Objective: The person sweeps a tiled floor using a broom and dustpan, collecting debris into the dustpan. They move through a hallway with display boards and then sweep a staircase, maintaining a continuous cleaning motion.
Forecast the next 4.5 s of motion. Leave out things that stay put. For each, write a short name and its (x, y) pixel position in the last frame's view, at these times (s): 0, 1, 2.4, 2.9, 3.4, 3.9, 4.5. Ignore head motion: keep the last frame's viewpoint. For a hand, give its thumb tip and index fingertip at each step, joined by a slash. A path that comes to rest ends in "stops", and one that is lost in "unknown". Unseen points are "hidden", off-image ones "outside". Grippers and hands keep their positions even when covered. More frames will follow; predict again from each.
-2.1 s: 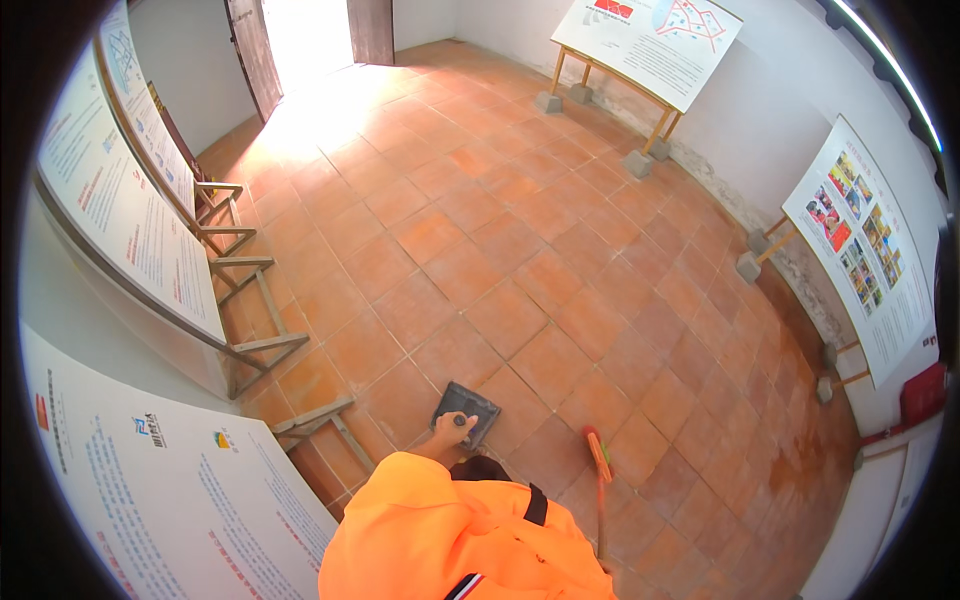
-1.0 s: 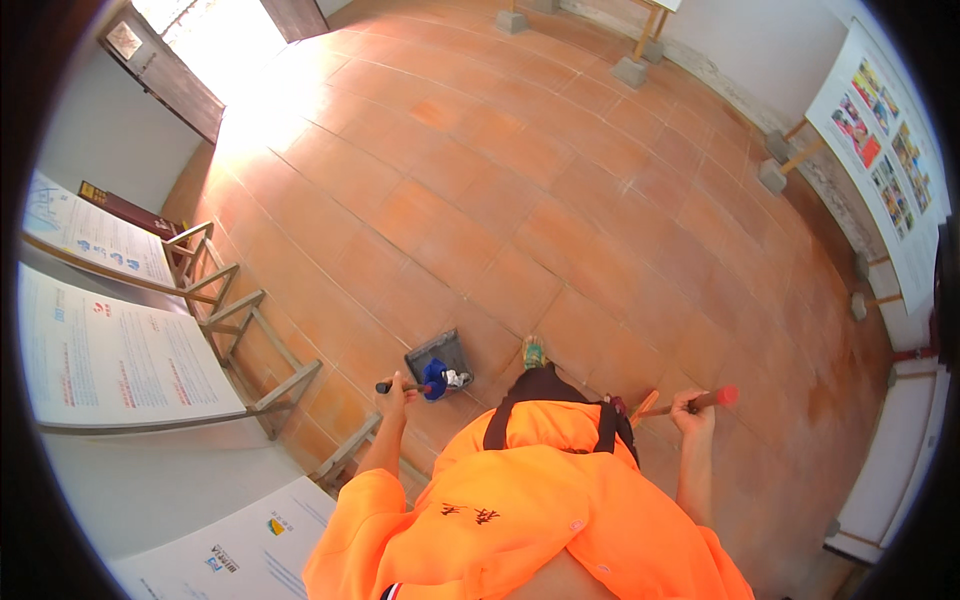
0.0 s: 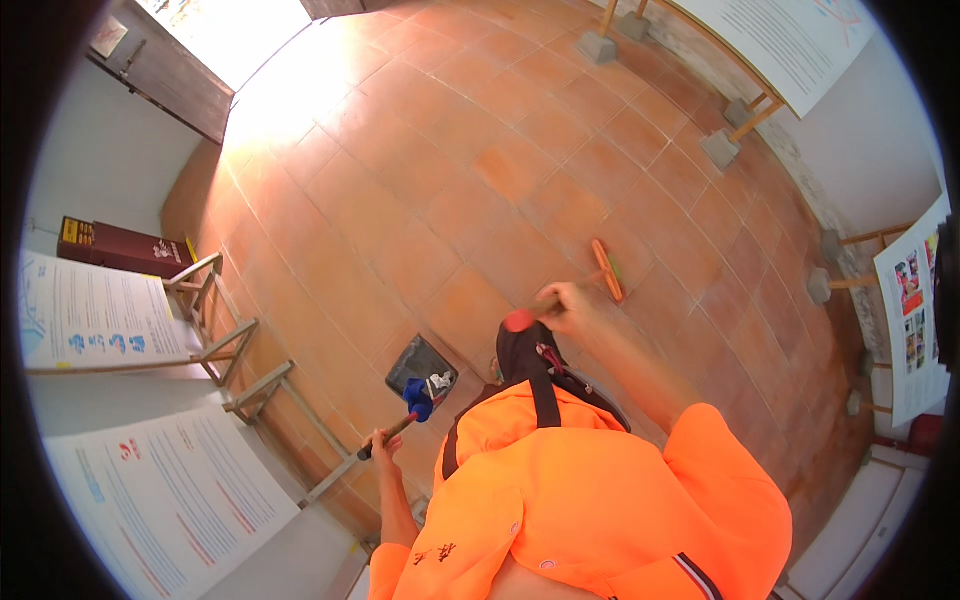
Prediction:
long-handled dark gray dustpan: (422, 375) (359, 154) (334, 86) (343, 76) (331, 60) (324, 52) (326, 26)
orange broom with red and green bristles: (606, 271) (505, 34) (349, 35) (359, 3) outside (309, 24) outside
left hand: (374, 431)/(379, 433) (309, 192)/(311, 197) (319, 102)/(319, 105) (320, 89)/(320, 92) (311, 77)/(310, 79) (300, 65)/(300, 67) (319, 35)/(317, 35)
right hand: (544, 292)/(548, 292) (534, 103)/(541, 104) (431, 39)/(436, 38) outside outside outside outside

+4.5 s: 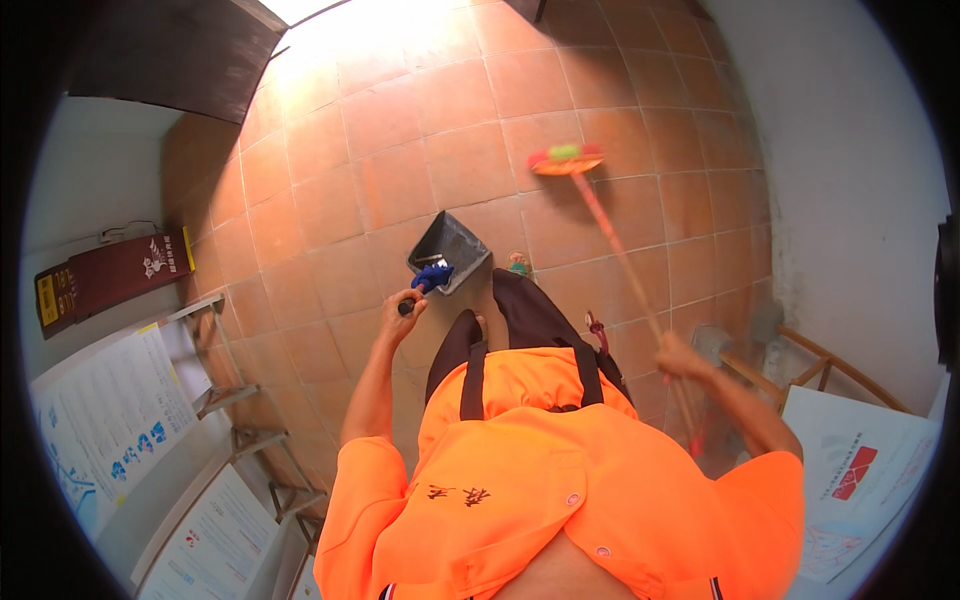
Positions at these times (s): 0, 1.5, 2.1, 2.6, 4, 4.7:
long-handled dark gray dustpan: (447, 255) (347, 168) (268, 113) (251, 96) (236, 111) (297, 86)
orange broom with red and green bristles: (566, 160) (414, 51) outside outside (274, 23) outside
left hand: (422, 303)/(418, 303) (317, 198)/(317, 200) (235, 158)/(235, 162) (214, 145)/(214, 148) (205, 157)/(204, 159) (267, 113)/(267, 116)
right hand: (660, 358)/(666, 362) (540, 233)/(549, 224) (427, 21)/(434, 17) (303, 3)/outside (347, 32)/(354, 29) (414, 22)/(430, 14)

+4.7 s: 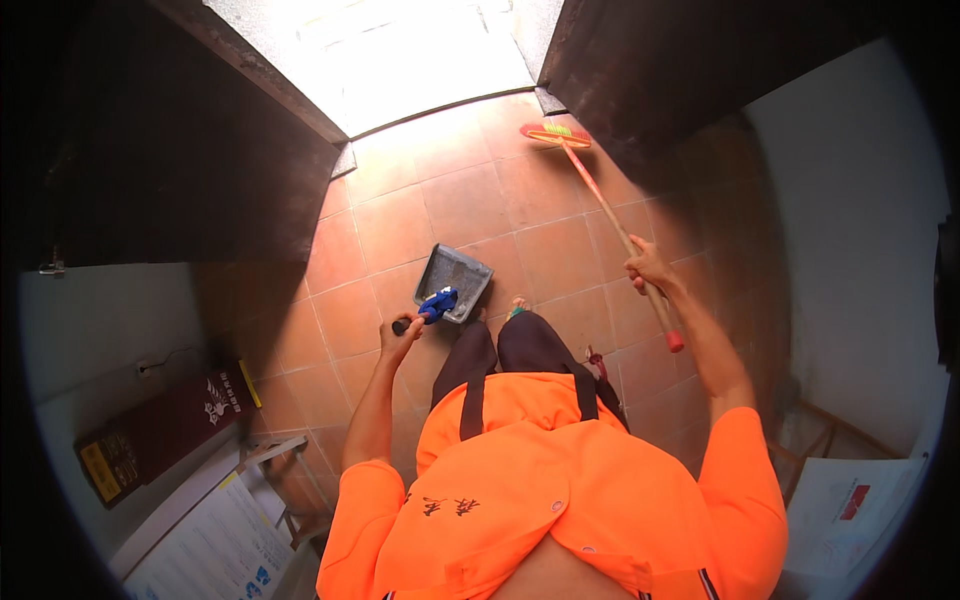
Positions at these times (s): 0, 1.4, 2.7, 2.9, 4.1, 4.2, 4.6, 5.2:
long-handled dark gray dustpan: (451, 286) (409, 308) (397, 399) (373, 420) (367, 428) (370, 431) (367, 440) (376, 450)
orange broom with red and green bristles: (555, 136) (412, 288) (522, 376) (506, 391) (422, 436) (413, 461) (433, 536) (409, 598)
left hand: (418, 321)/(417, 323) (386, 333)/(385, 331) (350, 397)/(349, 395) (332, 425)/(331, 424) (327, 439)/(326, 438) (330, 437)/(329, 436) (347, 427)/(339, 431) (367, 430)/(362, 421)
right hand: (627, 270)/(627, 244) (584, 458)/(575, 422) (527, 510)/(544, 481) (509, 492)/(526, 466) (439, 536)/(447, 511) (435, 551)/(443, 526) (425, 588)/(434, 571) (365, 565)/(360, 566)

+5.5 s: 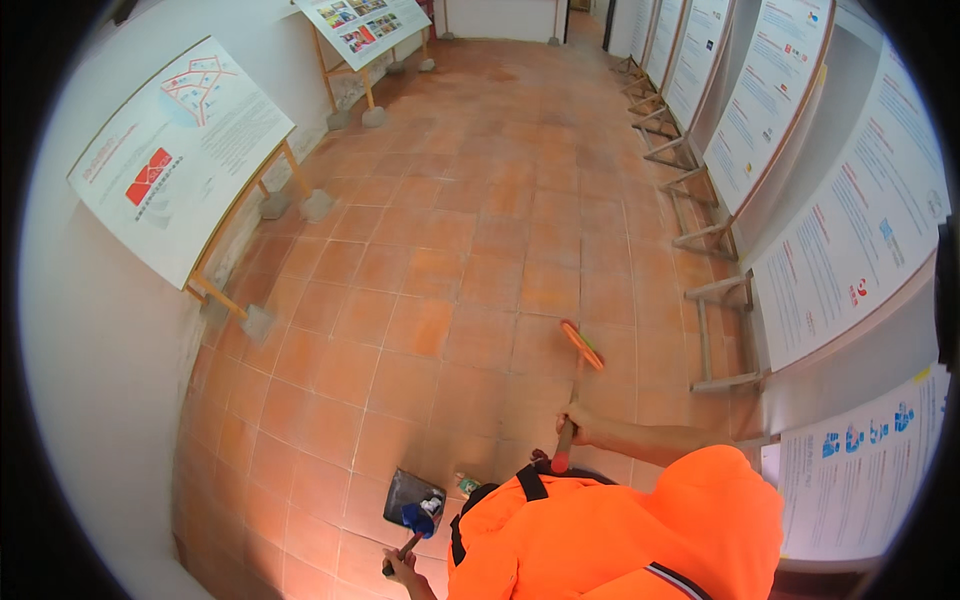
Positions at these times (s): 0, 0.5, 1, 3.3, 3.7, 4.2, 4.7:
long-handled dark gray dustpan: (414, 504) (388, 416) (402, 296) (513, 63) (509, 56) (518, 46) (536, 27)
orange broom with red and green bristles: (582, 345) (589, 338) (601, 265) (578, 55) (578, 47) (577, 39) (584, 34)
left hand: (382, 549)/(393, 553) (336, 437)/(345, 447) (346, 281)/(352, 293) (491, 57)/(493, 60) (489, 46)/(491, 50) (501, 36)/(502, 39) (519, 18)/(520, 21)
right hand: (557, 411)/(564, 412) (545, 341)/(544, 343) (570, 249)/(565, 247) (587, 57)/(586, 56) (587, 49)/(588, 47) (588, 41)/(588, 40) (590, 35)/(590, 34)

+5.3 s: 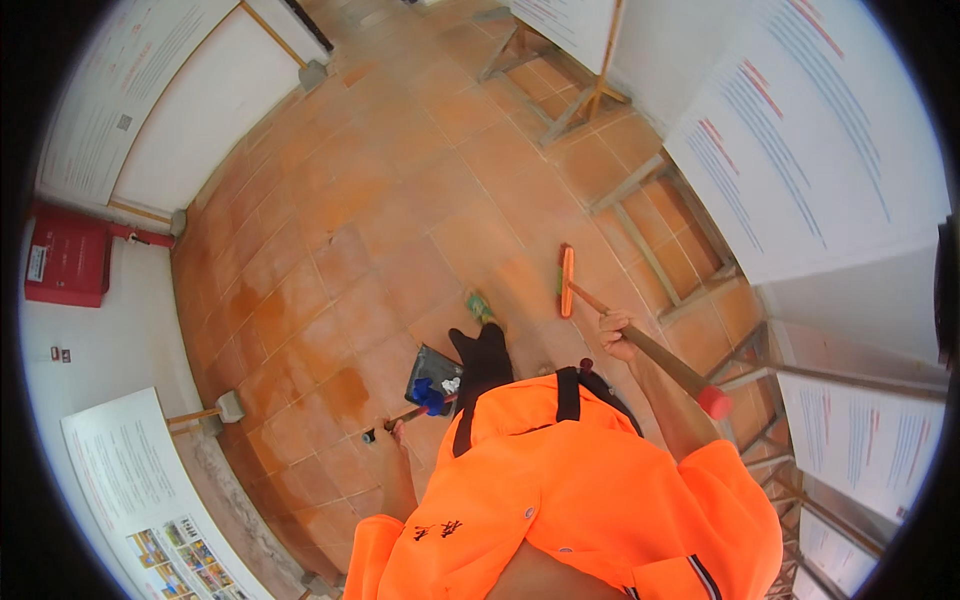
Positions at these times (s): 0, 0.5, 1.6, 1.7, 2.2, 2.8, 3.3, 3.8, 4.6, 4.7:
long-handled dark gray dustpan: (434, 382) (426, 252) (403, 116) (398, 111) (376, 118) (365, 148) (366, 120) (387, 136) (367, 145) (368, 148)
orange broom with red and green bristles: (567, 280) (495, 78) (437, 10) (429, 5) (390, 14) (422, 74) outside (406, 39) (341, 39) (341, 49)
left hand: (376, 412)/(388, 418) (368, 277)/(375, 282) (344, 138)/(347, 141) (343, 136)/(345, 140) (335, 150)/(336, 155) (339, 177)/(339, 181) (330, 156)/(333, 161) (346, 164)/(349, 169) (357, 171)/(360, 180) (359, 175)/(361, 183)
right hand: (615, 312)/(621, 315) (551, 133)/(551, 137) (514, 42)/(516, 45) (496, 37)/(498, 39) (446, 38)/(450, 41) (545, 72)/(556, 72) (488, 26)/(492, 26) (493, 67)/(497, 68) (388, 49)/(392, 50) (406, 54)/(410, 56)

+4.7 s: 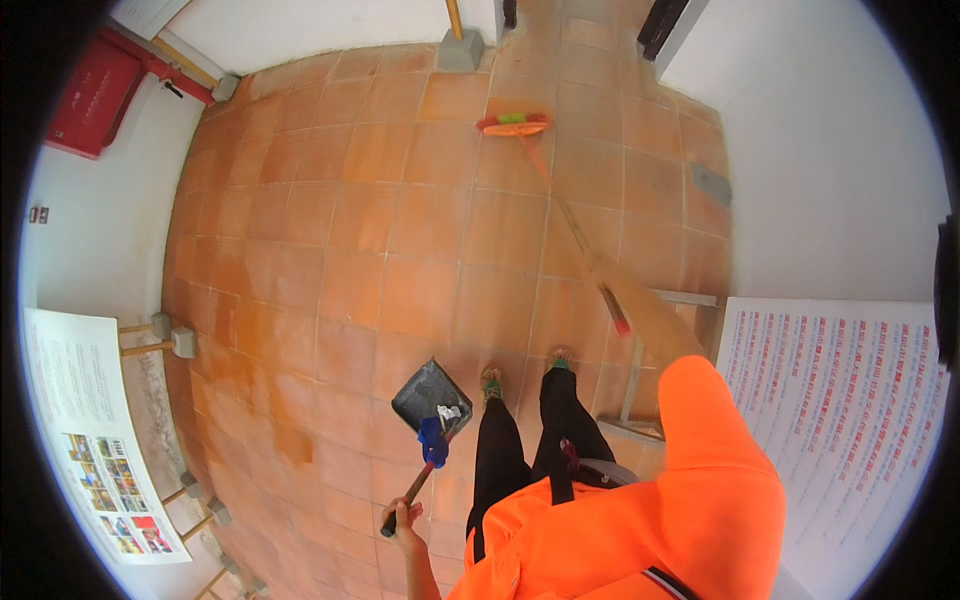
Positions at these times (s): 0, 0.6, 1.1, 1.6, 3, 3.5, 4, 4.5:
long-handled dark gray dustpan: (432, 406) (423, 411) (450, 450) (462, 492) (513, 452) (480, 455) (407, 458) (350, 395)
orange broom with red and green bristles: (513, 126) (538, 363) (501, 352) (575, 416) (550, 437) (481, 453) (449, 397) (341, 294)
left hand: (399, 505)/(398, 506) (389, 471)/(390, 472) (397, 501)/(396, 502) (414, 518)/(412, 518) (505, 456)/(501, 454) (491, 465)/(485, 461) (399, 470)/(401, 471) (332, 417)/(338, 418)
right hand: (588, 254)/(590, 258) (655, 555)/(662, 548) (616, 478)/(621, 476) (642, 555)/(645, 556) outside outside (551, 580)/(556, 582) (535, 451)/(541, 446)

